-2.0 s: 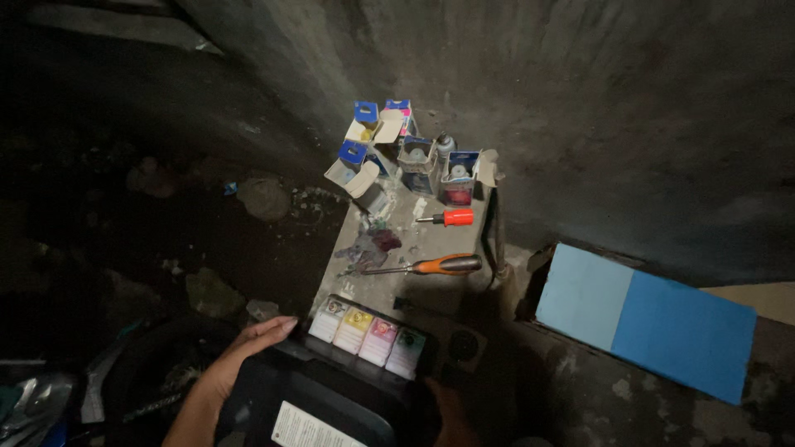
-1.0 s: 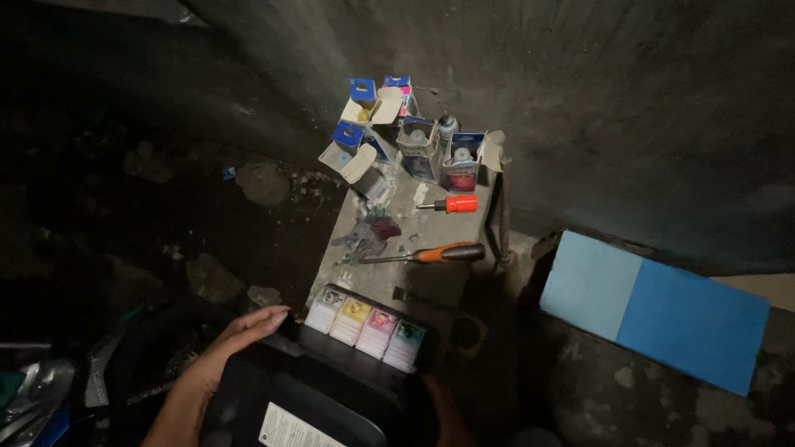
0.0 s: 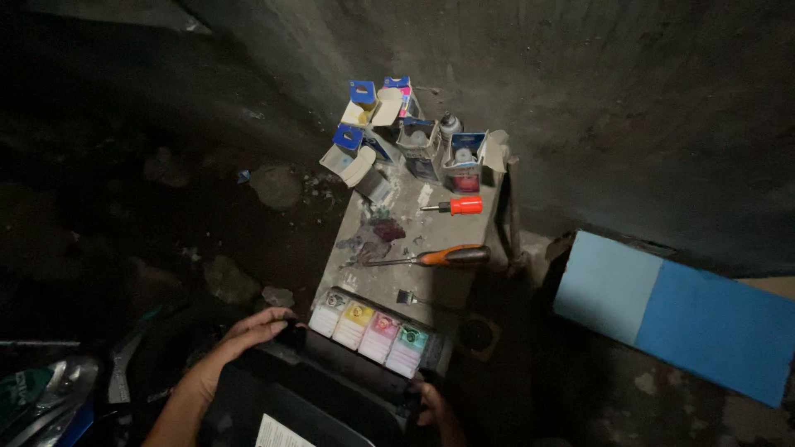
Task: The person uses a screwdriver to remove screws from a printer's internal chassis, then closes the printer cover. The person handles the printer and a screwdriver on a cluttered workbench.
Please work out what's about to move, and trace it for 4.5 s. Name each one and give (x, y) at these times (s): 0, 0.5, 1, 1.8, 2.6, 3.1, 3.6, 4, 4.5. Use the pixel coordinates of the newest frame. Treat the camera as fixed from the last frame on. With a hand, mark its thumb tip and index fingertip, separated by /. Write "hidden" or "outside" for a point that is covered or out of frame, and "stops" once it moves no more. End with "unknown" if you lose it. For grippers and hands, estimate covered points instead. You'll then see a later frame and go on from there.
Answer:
left hand: (279, 321)/(297, 317) (281, 319)/(301, 316) (286, 329)/(305, 328) (295, 321)/(302, 317) (293, 316)/(296, 328) (292, 315)/(281, 321) (287, 315)/(277, 317) (287, 319)/(275, 322) (285, 327)/(274, 330)
right hand: (415, 398)/(416, 380) (425, 384)/(421, 372) (398, 420)/(412, 382) (392, 422)/(422, 369) (383, 428)/(405, 376) (376, 421)/(402, 380) (382, 429)/(411, 388) (389, 432)/(419, 377) (384, 440)/(415, 388)

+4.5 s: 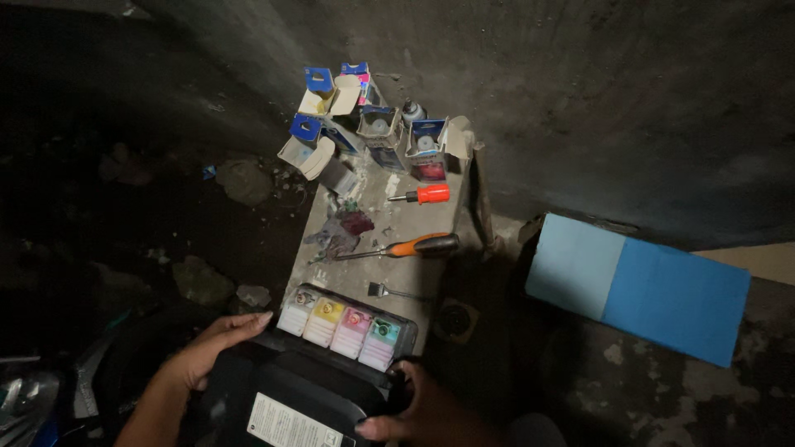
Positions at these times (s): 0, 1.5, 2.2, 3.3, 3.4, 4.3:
black printer with ink tanks: (304, 389) (299, 388) (287, 395) stops
left hand: (264, 318)/(254, 323) (263, 313)/(267, 326) (243, 323)/(242, 319) (246, 318)/(237, 322) (244, 318)/(234, 320) (241, 313)/(226, 328)
right hand: (367, 420)/(398, 368) (365, 421)/(405, 370) (359, 439)/(396, 379) (351, 441)/(397, 377) (354, 445)/(396, 380) (358, 446)/(399, 382)

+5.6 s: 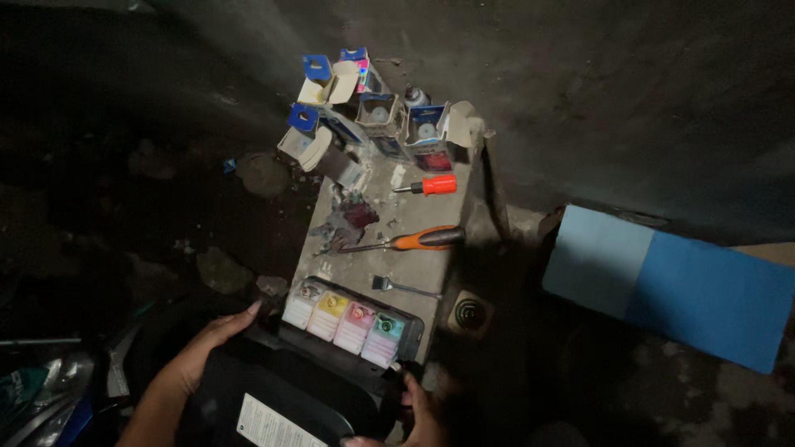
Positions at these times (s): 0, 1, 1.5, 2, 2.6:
right hand: (359, 437)/(413, 373) (404, 367)/(408, 383) (404, 372)/(414, 371) (388, 424)/(410, 373) (365, 429)/(417, 379)

